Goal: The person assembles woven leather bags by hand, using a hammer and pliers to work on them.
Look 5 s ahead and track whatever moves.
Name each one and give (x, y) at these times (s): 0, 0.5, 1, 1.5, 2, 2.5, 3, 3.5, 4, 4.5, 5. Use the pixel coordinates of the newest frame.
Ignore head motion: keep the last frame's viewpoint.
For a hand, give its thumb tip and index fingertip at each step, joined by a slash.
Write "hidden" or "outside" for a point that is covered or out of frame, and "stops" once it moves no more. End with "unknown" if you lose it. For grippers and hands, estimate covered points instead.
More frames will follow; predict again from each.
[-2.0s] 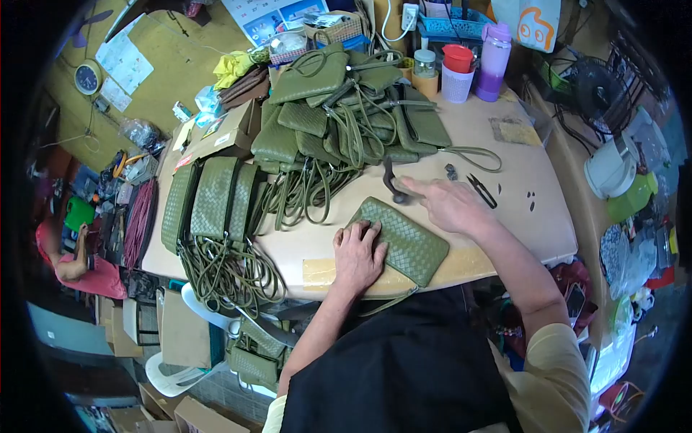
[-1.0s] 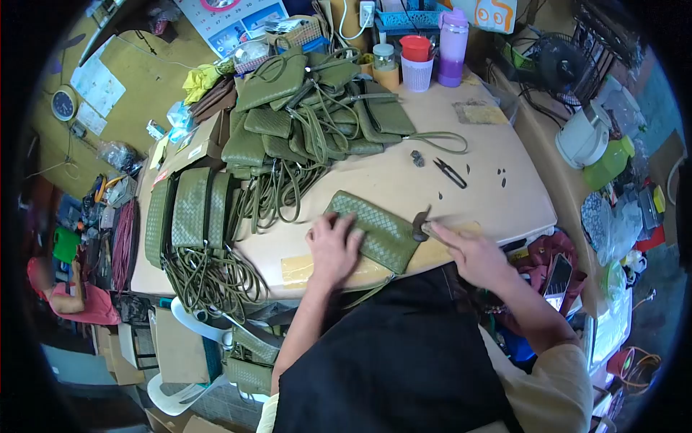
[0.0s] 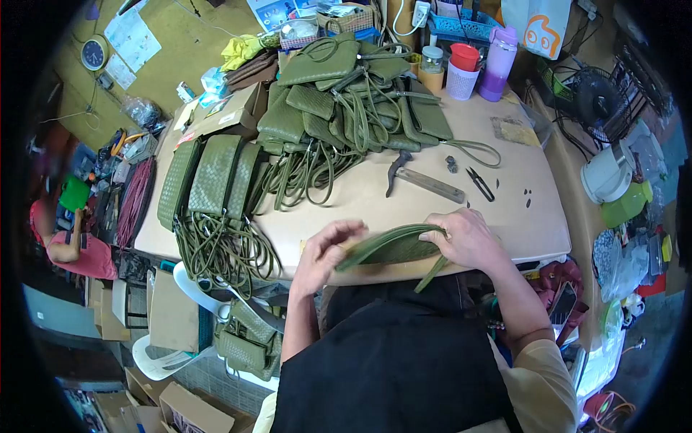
green woven leather pouch: (395, 246) (396, 252) (403, 263) (346, 215) (177, 185) (186, 175) stops
green woven leather pouch: hidden hidden hidden hidden hidden (326, 75) (373, 223) (361, 226) (358, 244) (355, 219) (352, 217)
black thread snips: (480, 184) (480, 184) (480, 184) (480, 184) (480, 184) (475, 175) (452, 185) (417, 200) (427, 207) (416, 227) (414, 230)
left hand: (333, 228)/(349, 223) (354, 255)/(349, 242) (356, 260)/(353, 249) (319, 247)/(309, 223) (199, 139)/(192, 127) (318, 65)/(318, 61) (334, 255)/(350, 254) (342, 209)/(342, 195) (339, 227)/(340, 218) (352, 258)/(364, 244) (398, 246)/(397, 245)
right hand: (428, 235)/(431, 231) (431, 241)/(440, 238) (434, 255)/(445, 249) (385, 266)/(379, 259) (443, 184)/(440, 178) (472, 179)/(475, 174) (471, 177)/(471, 179) (400, 211)/(396, 210) (401, 224)/(397, 214) (406, 244)/(406, 238) (404, 243)/(402, 239)

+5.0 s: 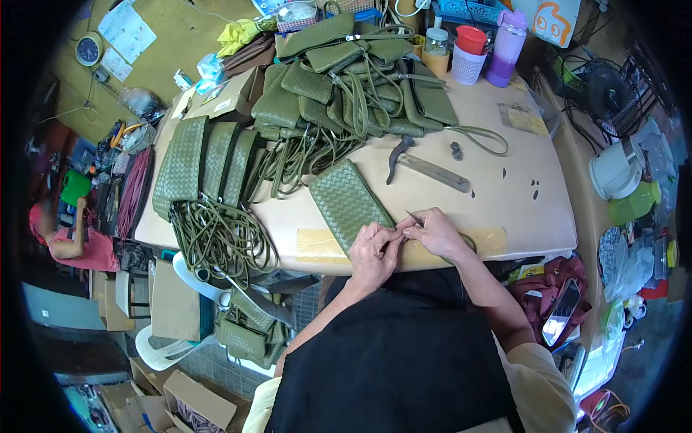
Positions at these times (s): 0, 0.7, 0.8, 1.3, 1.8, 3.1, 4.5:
green woven leather pouch: (350, 206) (351, 203) (351, 204) (355, 205) (347, 246) (339, 181) (365, 245)
black thread snips: (415, 220) (409, 235) (409, 236) (412, 232) (400, 187) (394, 184) (398, 207)
left hand: (398, 237)/(397, 236) (389, 239)/(385, 240) (391, 242)/(387, 243) (394, 260)/(385, 244) (349, 188)/(339, 166) (354, 201)/(347, 203) (371, 195)/(370, 201)
right hand: (405, 233)/(403, 228) (410, 247)/(409, 231) (410, 247)/(410, 231) (411, 240)/(413, 225) (388, 201)/(377, 198) (417, 188)/(415, 159) (402, 212)/(403, 194)

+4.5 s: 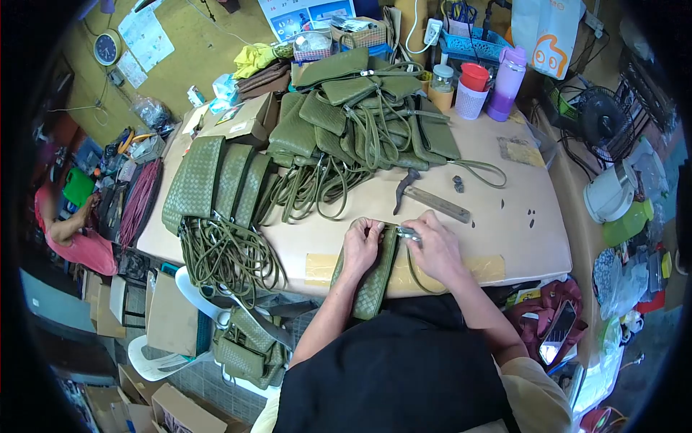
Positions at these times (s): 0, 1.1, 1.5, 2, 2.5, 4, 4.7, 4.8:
black thread snips: (410, 234) (411, 230) (412, 228) (399, 236) (389, 244) (403, 227) stops
left hand: (379, 224)/(377, 229) (381, 256)/(377, 221) (370, 254)/(363, 214) (341, 227)/(360, 216) (336, 227)/(355, 210) (369, 244)/(370, 233) (372, 257)/(372, 238) (375, 253)/(375, 242)
right hand: (408, 240)/(410, 224) (390, 240)/(392, 239) (388, 228)/(388, 218) (373, 237)/(373, 223) (364, 257)/(379, 227) (385, 238)/(385, 238) stops

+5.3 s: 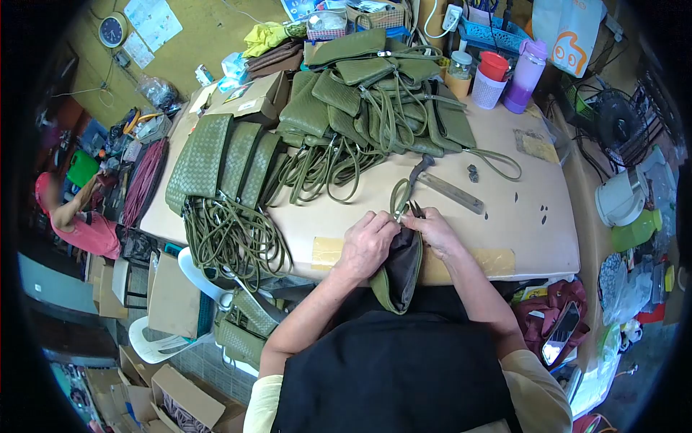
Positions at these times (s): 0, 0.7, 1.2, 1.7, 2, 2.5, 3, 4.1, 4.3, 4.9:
black thread snips: (416, 211) (420, 217) (414, 212) (419, 220) (414, 227) (408, 234) (409, 239) (417, 227) (415, 222) (421, 227)
left hand: (395, 232)/(394, 228) (372, 229)/(369, 215) (375, 227)/(379, 217) (378, 248)/(379, 232) (380, 238)/(381, 233) (371, 248)/(373, 234) (381, 248)/(381, 243) (394, 246)/(394, 237) (393, 240)/(393, 230) (333, 231)/(347, 238)
right hand: (401, 216)/(403, 220) (400, 222)/(404, 217) (393, 217)/(397, 219) (398, 221)/(403, 222) (400, 231)/(407, 214) (398, 242)/(402, 220) (399, 246)/(405, 229) (402, 234)/(400, 231) (401, 229)/(399, 234) (406, 234)/(405, 230)

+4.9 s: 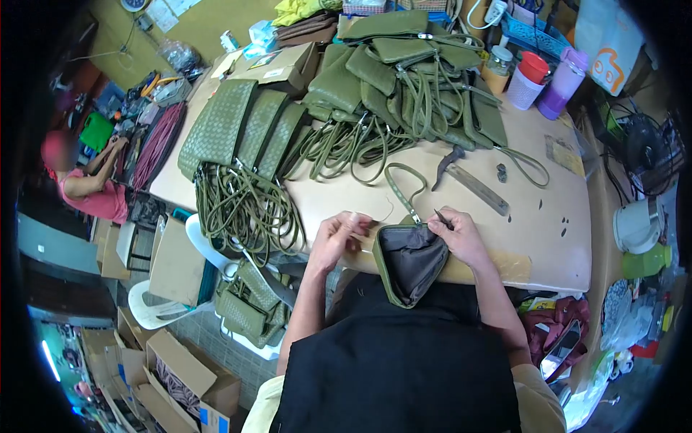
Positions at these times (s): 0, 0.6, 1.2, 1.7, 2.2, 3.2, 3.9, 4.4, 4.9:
green woven leather pouch: (409, 261) (407, 261) (411, 249) (405, 249) (414, 245) (405, 214) (427, 193) (403, 211) (408, 215)
black thread snips: (444, 221) (428, 230) (500, 197) (441, 217) hidden hidden (429, 220) (499, 207) (482, 203)
left hand: (354, 213)/(367, 222) (333, 201)/(344, 220) (402, 234)/(391, 233) (361, 212)/(367, 210) (419, 251)/(417, 204) (383, 205)/(383, 191) (379, 215)/(382, 196) (342, 213)/(337, 197) (359, 233)/(353, 217)
right hand: (429, 225)/(427, 221) (414, 238)/(419, 224) (475, 192)/(479, 199) (421, 225)/(429, 217) (429, 207)/(436, 210) (415, 212)/(420, 189) (413, 218)/(415, 208) (458, 210)/(470, 187) (462, 197)/(464, 187)

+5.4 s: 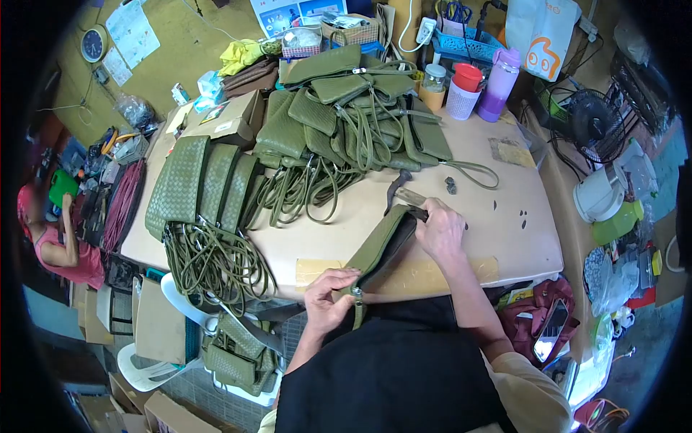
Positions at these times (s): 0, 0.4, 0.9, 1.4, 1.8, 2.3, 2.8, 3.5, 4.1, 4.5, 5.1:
green woven leather pouch: (378, 248) (378, 244) (366, 246) (354, 243) (330, 239) (318, 234) (316, 233) (318, 232) (321, 237) (317, 238) (320, 244)
black thread snips: (424, 215) (415, 213) (418, 219) (427, 211) (405, 224) (389, 248) (386, 252) (391, 250) (378, 232) (411, 198) (385, 248)
left hand: (357, 293)/(353, 281) (353, 288)/(347, 274) (327, 275)/(319, 263) (278, 251)/(268, 238) (380, 248)/(372, 226) (367, 251)/(362, 237) (357, 245)/(354, 247) (360, 247)/(357, 239) (372, 260)/(362, 238) (369, 249)/(355, 236) (358, 251)/(345, 240)
right hand: (419, 218)/(425, 212) (408, 218)/(417, 212) (417, 223)/(425, 217) (413, 233)/(415, 230) (387, 239)/(395, 239) (372, 257)/(378, 247) (374, 257)/(378, 251) (373, 252)/(374, 241) (372, 254)/(371, 248) (385, 207)/(388, 212) (375, 255)/(376, 234)

